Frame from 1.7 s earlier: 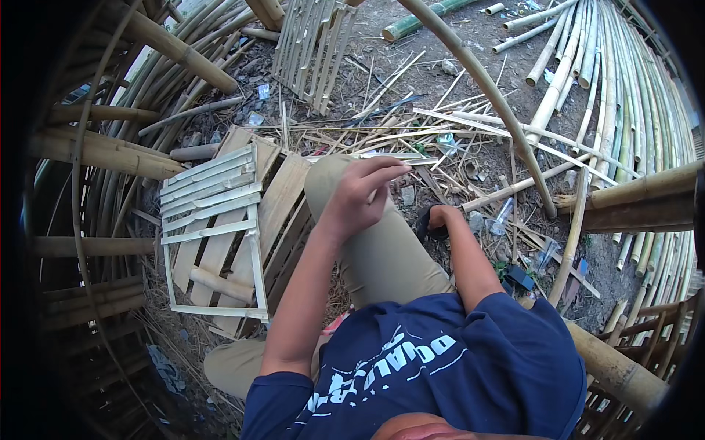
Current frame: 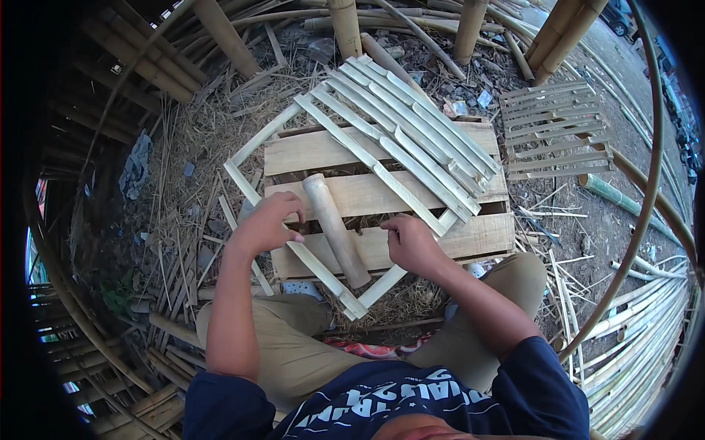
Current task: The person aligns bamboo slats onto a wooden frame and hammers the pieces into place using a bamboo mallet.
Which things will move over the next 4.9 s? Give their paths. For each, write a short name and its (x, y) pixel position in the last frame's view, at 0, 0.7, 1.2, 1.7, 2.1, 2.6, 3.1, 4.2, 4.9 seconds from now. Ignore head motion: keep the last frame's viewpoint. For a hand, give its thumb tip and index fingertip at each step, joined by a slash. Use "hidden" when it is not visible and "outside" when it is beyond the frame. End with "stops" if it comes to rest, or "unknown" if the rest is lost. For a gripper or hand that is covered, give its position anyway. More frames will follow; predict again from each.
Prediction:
left hand: (298, 242)/(300, 218) (290, 256)/(294, 232) (290, 254)/(295, 236) (293, 259)/(305, 244) (319, 264)/(325, 254) (530, 315)/(542, 296) (572, 299)/(572, 291) (565, 262)/(559, 261) (569, 246)/(563, 244)
right hand: (393, 233)/(384, 226) (352, 265)/(376, 257) (358, 264)/(369, 254) (456, 200)/(442, 193) (525, 218)/(529, 203) (591, 303)/(589, 295) (577, 302)/(573, 296) (502, 260)/(506, 254) (572, 258)/(557, 253)

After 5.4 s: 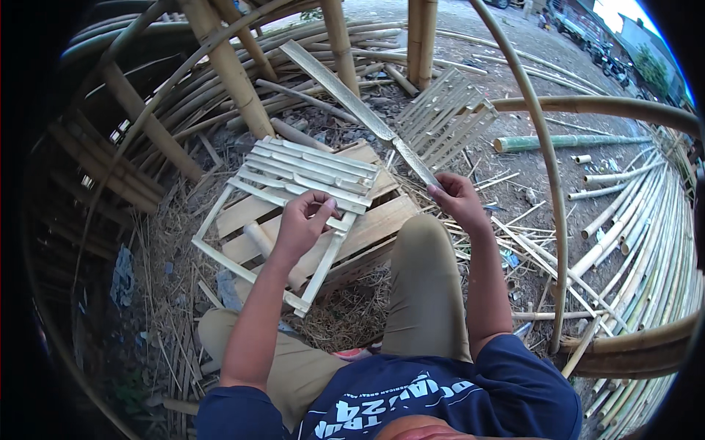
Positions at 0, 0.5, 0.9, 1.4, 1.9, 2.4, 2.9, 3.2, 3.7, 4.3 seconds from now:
split bamboo slat: (369, 119) (256, 201) (265, 221) (272, 230) (267, 236) (257, 237) (272, 250) (271, 222) (267, 218) (279, 217)
left hand: (332, 203)/(333, 205) (260, 251)/(258, 249) (270, 269)/(270, 267) (274, 282)/(276, 282) (262, 289)/(263, 286) (262, 275)/(260, 273) (274, 282)/(272, 279) (280, 288)/(278, 286) (283, 293)/(280, 291) (278, 299)/(277, 297)
right hand: (428, 185)/(425, 186) (308, 231)/(313, 218) (315, 251)/(324, 238) (321, 260)/(329, 247) (324, 264)/(330, 250) (325, 255)/(329, 240) (334, 260)/(336, 249) (326, 246)/(326, 233) (310, 238)/(311, 232) (346, 205)/(354, 202)

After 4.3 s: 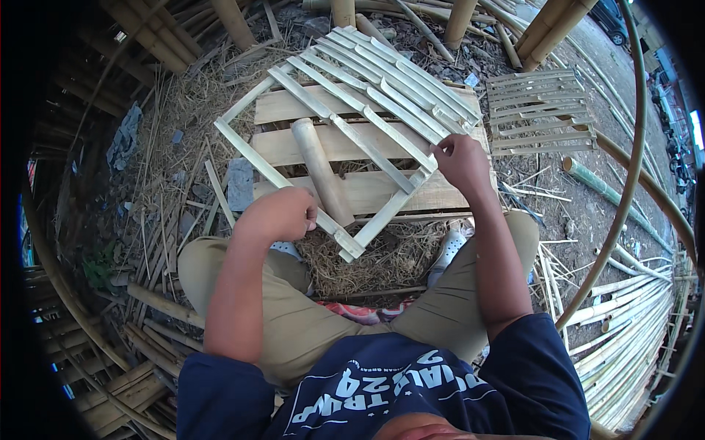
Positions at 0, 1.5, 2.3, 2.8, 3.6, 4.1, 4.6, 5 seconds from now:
split bamboo slat: (343, 126) (343, 126) (342, 127) (414, 86) (506, 171) (501, 205) (495, 191) (495, 191)
left hand: (305, 230)/(304, 227) (311, 232)/(311, 230) (317, 224)/(312, 220) (310, 219)/(307, 214) (328, 213)/(325, 209) (341, 217)/(336, 210) (346, 214)/(346, 206) (401, 181)/(399, 177)
right hand: (431, 150)/(439, 150) (438, 165)/(445, 160) (382, 178)/(391, 171) (470, 154)/(475, 134) (499, 209)/(499, 209) (500, 235)/(499, 236) (464, 175)/(467, 170) (400, 191)/(398, 189)

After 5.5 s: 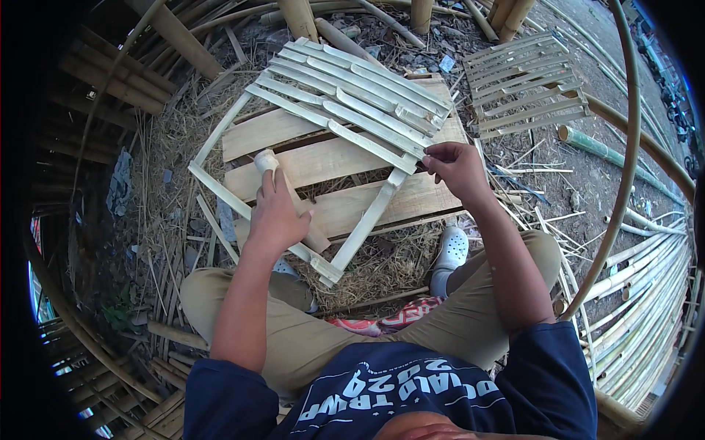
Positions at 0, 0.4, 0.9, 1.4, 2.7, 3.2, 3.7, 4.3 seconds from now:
thick bamboo mallet: (292, 200) (283, 188) (283, 188) (288, 204) (450, 159) (444, 158) stops
left hand: (305, 212)/(279, 166) (329, 205)/(330, 168) (341, 221)/(350, 211) (261, 184)/(260, 175) (359, 245)/(361, 236) (365, 251)/(367, 245) stops
right hand: (425, 160)/(426, 155) (390, 181)/(401, 171) (353, 214)/(363, 206) (312, 227)/(328, 205) (434, 191)/(436, 164) (426, 189)/(433, 165) (422, 190)/(427, 167) (427, 183)/(430, 162)

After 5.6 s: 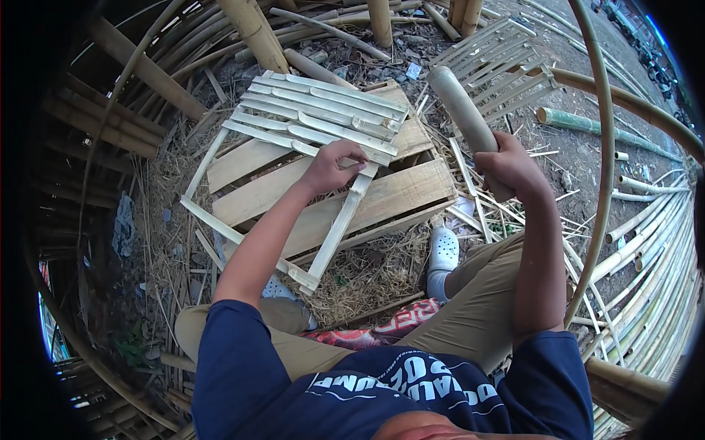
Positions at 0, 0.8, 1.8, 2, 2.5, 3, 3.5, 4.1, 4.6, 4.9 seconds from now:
thick bamboo mallet: (471, 130) (430, 150) (384, 154) (383, 151) (373, 147) (376, 146) (411, 152) (405, 147) (371, 155) (375, 154)
left hand: (364, 167)/(365, 158) (365, 179)/(367, 169) (365, 176)/(364, 170) (366, 176)/(365, 170) (364, 176)/(364, 169) (368, 175)/(365, 170) (370, 182)/(370, 175) (365, 178)/(363, 173) stops
right hand: (477, 162)/(476, 148) (438, 188)/(447, 173) (383, 191)/(402, 173) (382, 187)/(402, 169) (377, 186)/(391, 164) (380, 182)/(395, 161) (431, 183)/(437, 158) (411, 184)/(431, 162) (376, 189)/(401, 171) (377, 187)/(403, 171)

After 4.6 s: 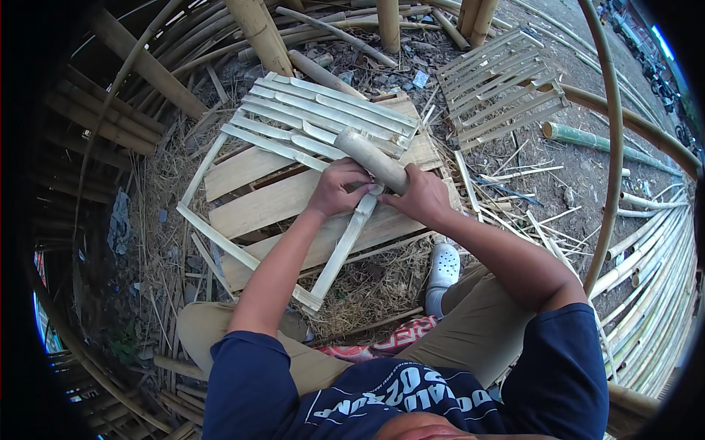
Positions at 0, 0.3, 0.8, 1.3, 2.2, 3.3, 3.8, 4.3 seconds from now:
thick bamboo mallet: (378, 165) (382, 164) (389, 154) (410, 181) (412, 184) stops
right hand: (382, 201)/(409, 183) (382, 199)/(410, 183) (396, 187)/(419, 174) (432, 211)/(438, 193) (437, 211)/(441, 190) (439, 208)/(446, 194) (446, 214)/(451, 199) (447, 215)/(452, 199)

